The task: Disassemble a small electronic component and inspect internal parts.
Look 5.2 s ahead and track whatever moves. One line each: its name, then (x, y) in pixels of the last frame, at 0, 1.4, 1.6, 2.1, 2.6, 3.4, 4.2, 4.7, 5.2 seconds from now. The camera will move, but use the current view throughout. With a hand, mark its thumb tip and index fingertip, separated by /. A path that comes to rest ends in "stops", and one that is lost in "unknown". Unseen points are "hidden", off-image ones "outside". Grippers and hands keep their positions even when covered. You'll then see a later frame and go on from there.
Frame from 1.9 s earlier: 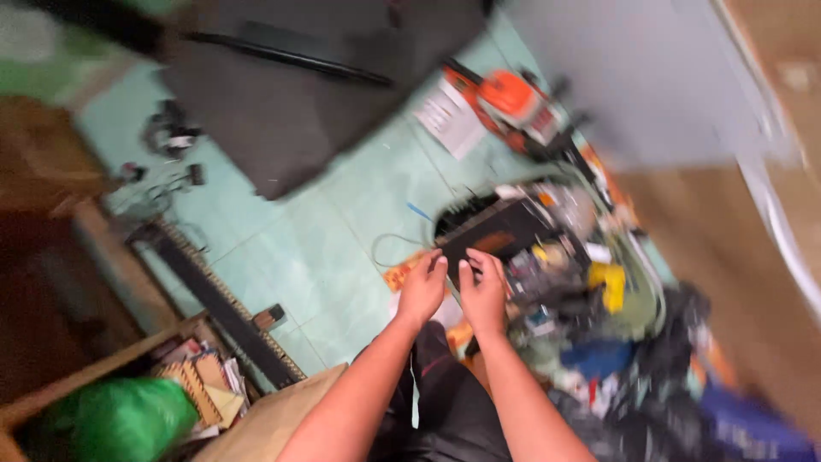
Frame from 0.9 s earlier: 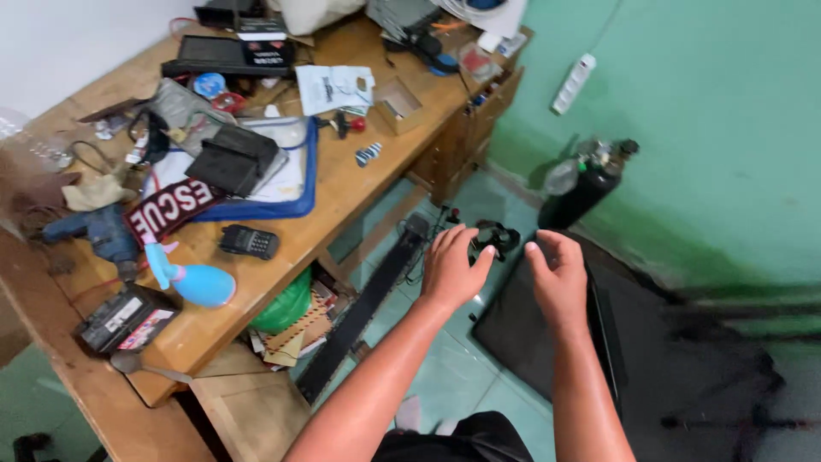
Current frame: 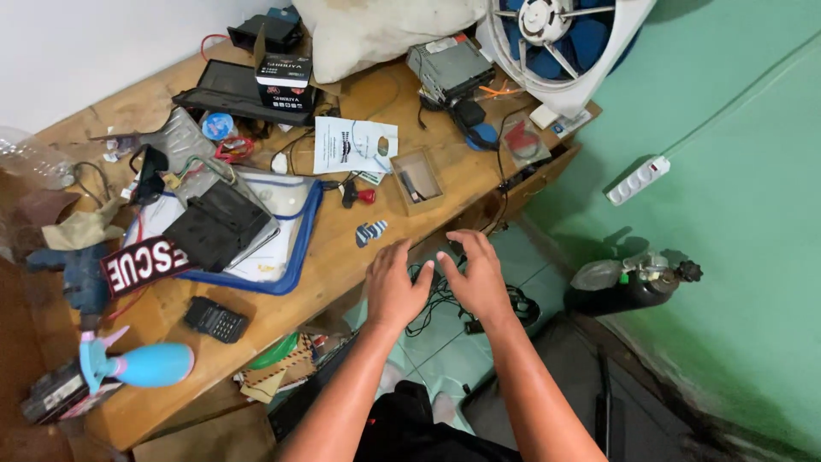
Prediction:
small open cardboard box: (417, 180) (450, 151) stops
small white plastic bag: (355, 145) (355, 145) (355, 145) (355, 150) (372, 197) (346, 246) (357, 217) (358, 216) (363, 169)
flat printed card packet: (372, 176) (372, 176) (372, 176) (372, 176) (372, 176) (366, 156) (367, 149) (365, 132) (360, 130)
left hand: (429, 265)/(408, 239) (455, 174)/(437, 159) (417, 182)/(405, 178) (364, 194)/(346, 187) (373, 199)/(366, 183) (324, 240)/(322, 235) (338, 212)/(332, 215) (336, 206)/(326, 202) (359, 152)/(353, 152)
right hand: (442, 256)/(452, 234) (464, 147)/(469, 133) (403, 157)/(403, 143) (378, 164)/(373, 157) (379, 194)/(371, 192) (372, 190)/(359, 175) (372, 178)/(369, 161) (379, 129)/(378, 125) (369, 130)/(364, 129)

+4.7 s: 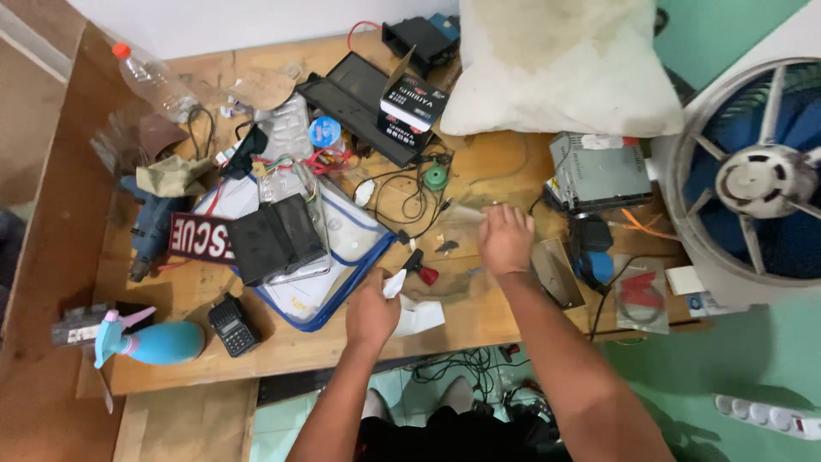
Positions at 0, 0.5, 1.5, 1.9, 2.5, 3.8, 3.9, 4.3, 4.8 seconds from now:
small white plastic bag: (413, 311) (438, 284) outside outside outside outside outside outside outside
flat printed card packet: (467, 214) (455, 244) outside outside outside outside outside outside outside
left hand: (396, 289)/(388, 279) (443, 270)/(438, 256) (571, 439)/(581, 447) outside outside outside outside outside outside
right hand: (483, 220)/(485, 214) (467, 246)/(463, 240) outside outside outside outside outside outside outside

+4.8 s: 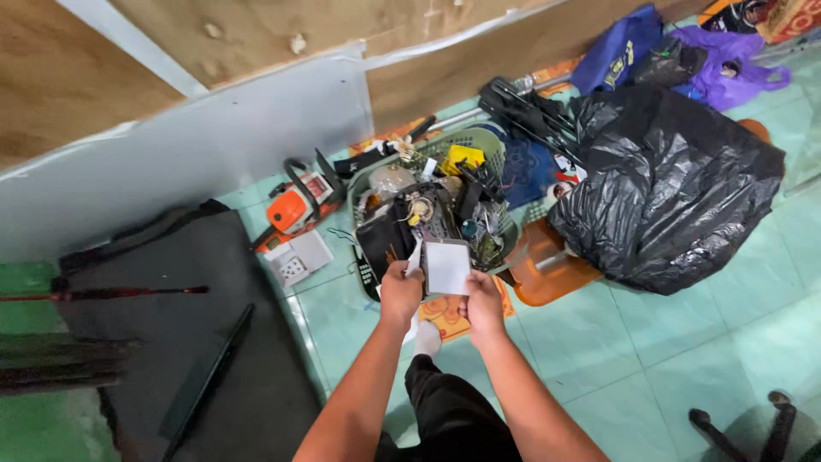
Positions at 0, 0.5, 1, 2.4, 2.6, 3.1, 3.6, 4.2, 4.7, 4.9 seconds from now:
small white plastic bag: (413, 267) (430, 274) (355, 262) outside outside outside outside outside outside outside
flat printed card packet: (446, 268) (428, 213) (428, 213) hidden hidden hidden hidden hidden hidden hidden
left hand: (418, 271)/(416, 267) (422, 264)/(421, 263) (346, 296)/(345, 298) outside outside outside outside outside outside outside
right hand: (467, 275)/(463, 272) (460, 249)/(471, 240) (352, 289)/(353, 288) outside outside outside outside outside outside outside

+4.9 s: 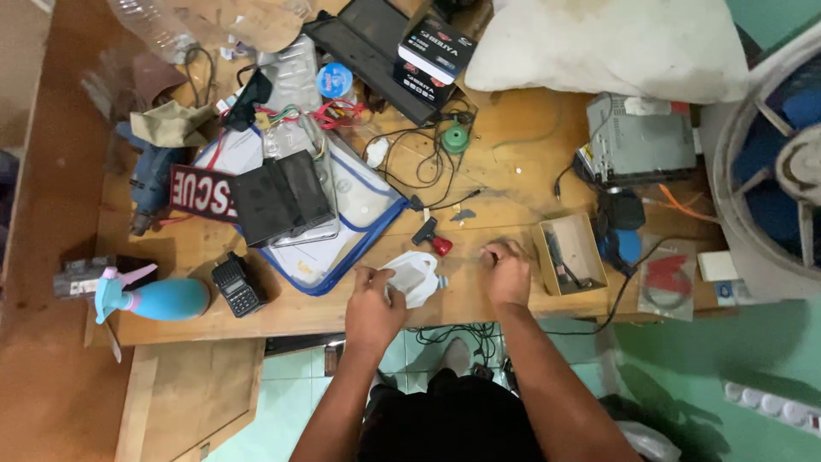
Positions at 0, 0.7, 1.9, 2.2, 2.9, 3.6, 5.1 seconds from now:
small white plastic bag: (412, 277) (399, 271) (398, 298) (399, 294) (425, 280) (424, 281) (377, 288)
left hand: (392, 291)/(391, 274) (401, 290)/(392, 266) (401, 299)/(395, 267) (389, 304)/(381, 268) (416, 289)/(403, 256) (414, 291)/(401, 258) (369, 288)/(361, 259)
right hand: (485, 253)/(484, 248) (406, 284)/(399, 278) (403, 304)/(399, 287) (470, 242)/(468, 226) (454, 221)/(456, 215) (450, 227)/(449, 216) (401, 272)/(394, 267)

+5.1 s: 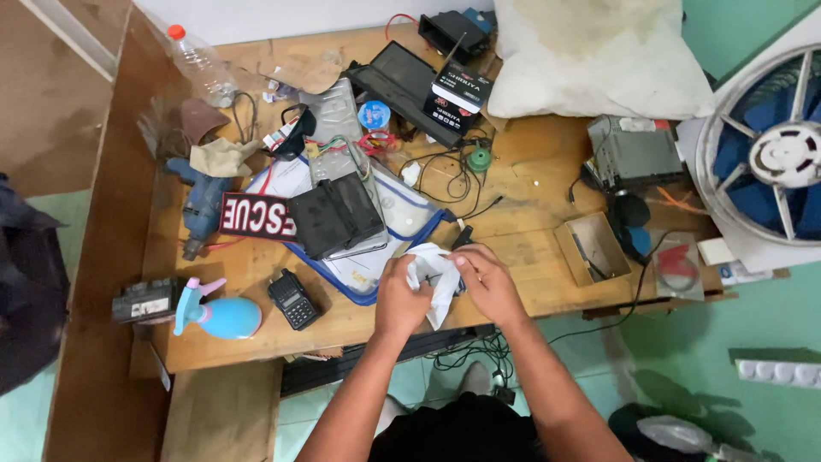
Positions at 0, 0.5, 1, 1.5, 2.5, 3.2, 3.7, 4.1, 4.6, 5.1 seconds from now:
small white plastic bag: (434, 280) (465, 287) (471, 278) (455, 250) (468, 278) (525, 362) outside outside outside outside
round green plastic cap with nozzle: (480, 159) (480, 159) (480, 152) (479, 153) (518, 260) (592, 400) outside outside outside outside
left hand: (424, 283)/(414, 257) (456, 262)/(451, 254) (458, 243)/(450, 260) (451, 238)/(437, 231) (476, 281)/(465, 254) (533, 364)/(530, 333) outside outside outside outside
right hand: (458, 261)/(450, 258) (486, 231)/(486, 228) (475, 174)/(495, 151) (464, 173)/(479, 152) (495, 272)/(535, 252) (551, 391)/(598, 381) outside outside outside outside

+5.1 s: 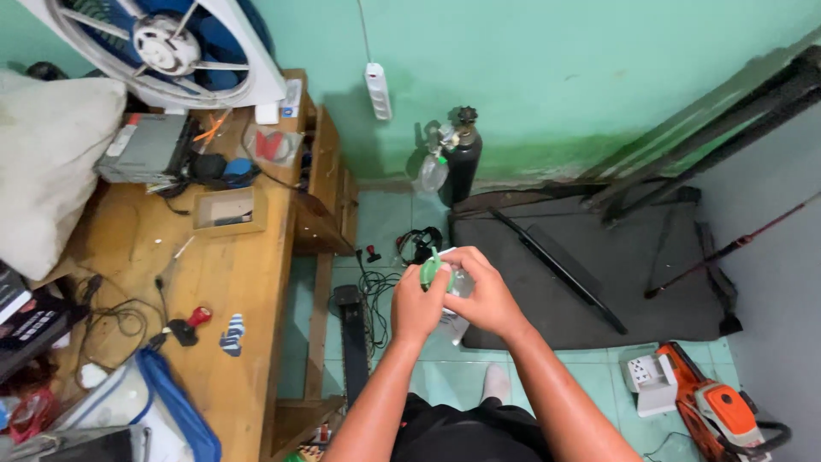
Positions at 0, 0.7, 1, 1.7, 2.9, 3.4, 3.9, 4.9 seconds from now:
small white plastic bag: (454, 302) (210, 268) (204, 287) (221, 286) hidden hidden hidden hidden
round green plastic cap with nozzle: (432, 272) (356, 255) (339, 257) (317, 256) (742, 386) outside outside outside
left hand: (444, 266)/(439, 267) (250, 273)/(205, 278) (250, 278)/(202, 289) (274, 273)/(269, 275) (734, 377)/(752, 379) outside outside outside
right hand: (440, 292)/(441, 260) (348, 272)/(363, 242) (332, 276)/(343, 246) (311, 274)/(320, 240) (725, 407)/(774, 383) outside outside outside

